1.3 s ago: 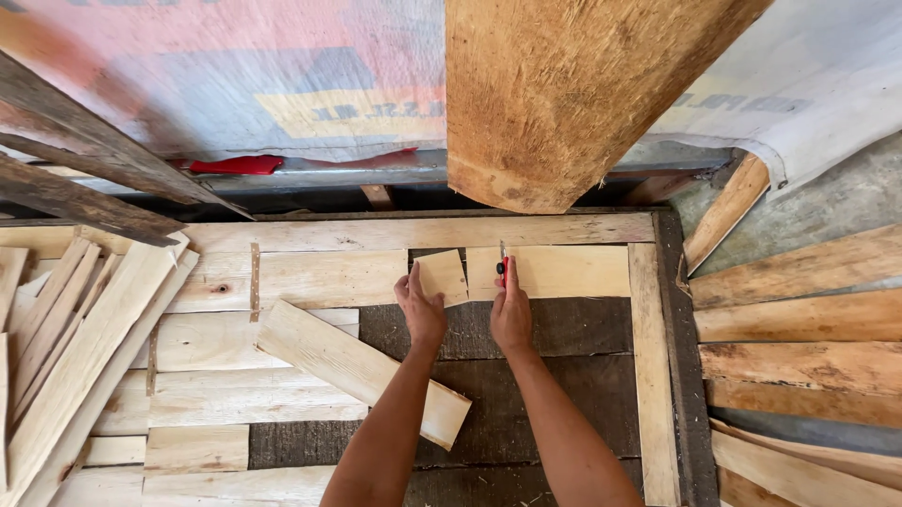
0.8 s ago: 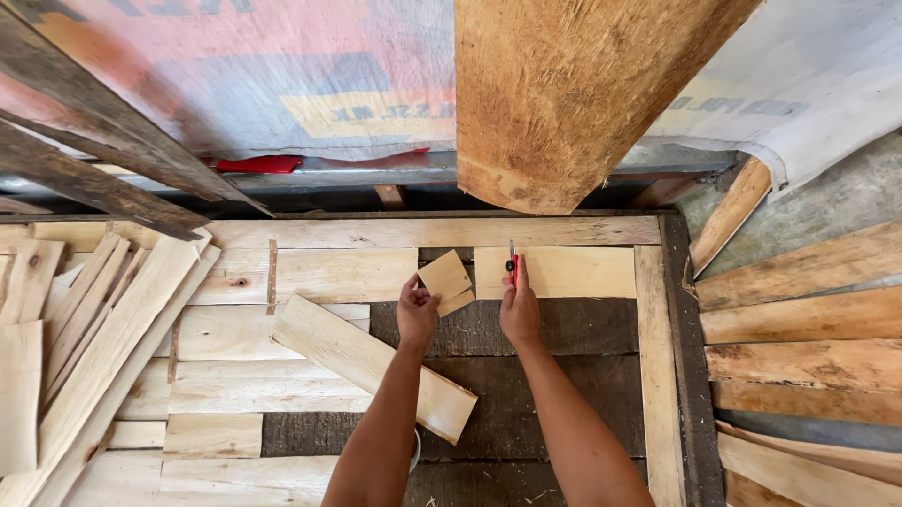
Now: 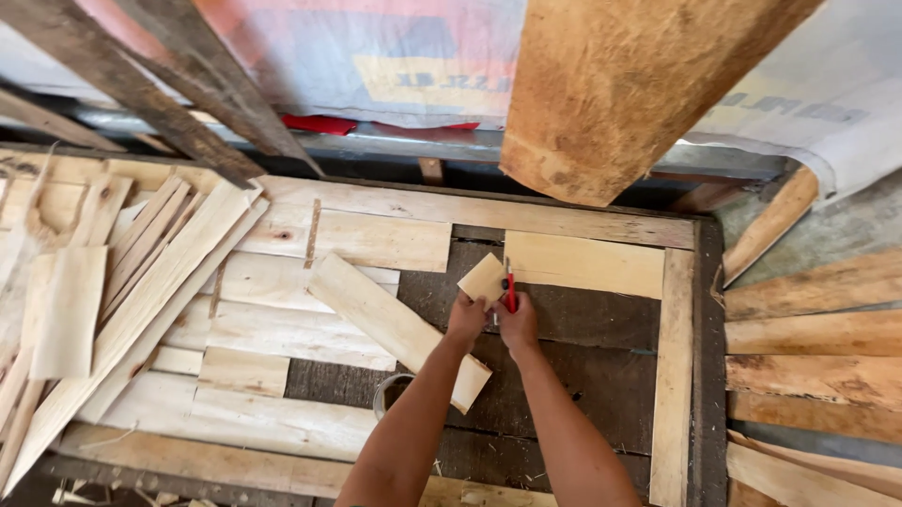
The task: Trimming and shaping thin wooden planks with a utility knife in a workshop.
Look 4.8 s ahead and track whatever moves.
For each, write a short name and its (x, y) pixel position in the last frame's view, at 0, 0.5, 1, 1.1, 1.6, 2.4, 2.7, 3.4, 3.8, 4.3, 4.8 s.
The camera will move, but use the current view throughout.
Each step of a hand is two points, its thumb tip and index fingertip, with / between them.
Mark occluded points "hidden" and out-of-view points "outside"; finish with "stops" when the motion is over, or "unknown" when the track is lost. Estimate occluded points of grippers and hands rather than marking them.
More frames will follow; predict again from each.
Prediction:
red utility knife: (510, 292) (519, 362) (510, 472) (511, 449) (491, 361) (521, 363) (527, 372) (517, 414) (507, 378) (504, 371) (505, 370)
small square wood piece: (482, 279) (482, 344) (470, 418) (467, 430) (453, 449) stops
long thin pale wood plank: (397, 330) (397, 330) (397, 330) (397, 330) (397, 330) (415, 316) (433, 311) (464, 340) (462, 333) stops
round clear plastic tub: (392, 397) (392, 397) (392, 397) (392, 397) (397, 410) (377, 387) (364, 393) stops
narrow wood offcut strip: (492, 308) (507, 390) outside outside hidden hidden hidden hidden hidden hidden hidden
left hand: (483, 297)/(484, 290) (474, 355)/(468, 352) (453, 414)/(449, 403) (453, 420)/(451, 414) (422, 443)/(406, 373) (388, 421)/(383, 360) (400, 393)/(377, 356) (446, 363)/(449, 358) (441, 359)/(443, 353) stops
right hand: (494, 300)/(502, 297) (511, 380)/(510, 374) (506, 495)/(500, 483) (506, 475)/(498, 460) (481, 369)/(491, 357) (502, 366)/(504, 366) (509, 372)/(511, 373) (500, 417)/(498, 417) (492, 386)/(492, 382) (491, 380)/(491, 375) (495, 379)/(494, 373)

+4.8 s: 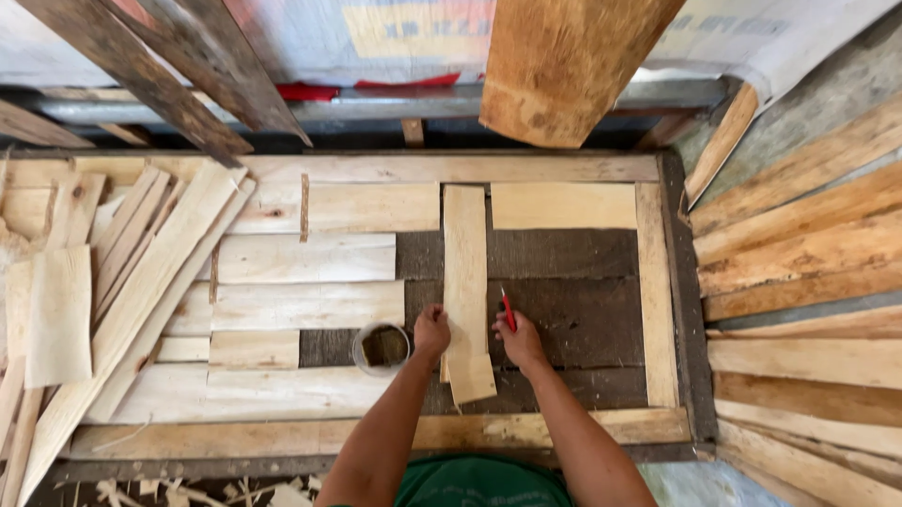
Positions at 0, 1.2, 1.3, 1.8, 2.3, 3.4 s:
red utility knife: (507, 311) (541, 320) (546, 314) (545, 295) (541, 266) (485, 200)
long thin pale wood plank: (465, 282) (476, 288) (487, 289) (528, 266) (532, 223) (526, 197)
left hand: (444, 312)/(441, 310) (438, 311)/(442, 311) (445, 310)/(451, 312) (458, 285)/(450, 266) (439, 239)/(444, 237) (426, 211)/(425, 193)
right hand: (499, 321)/(497, 316) (531, 325)/(529, 325) (533, 313)/(528, 313) (530, 288)/(532, 289) (535, 250)/(535, 251) (471, 230)/(495, 201)

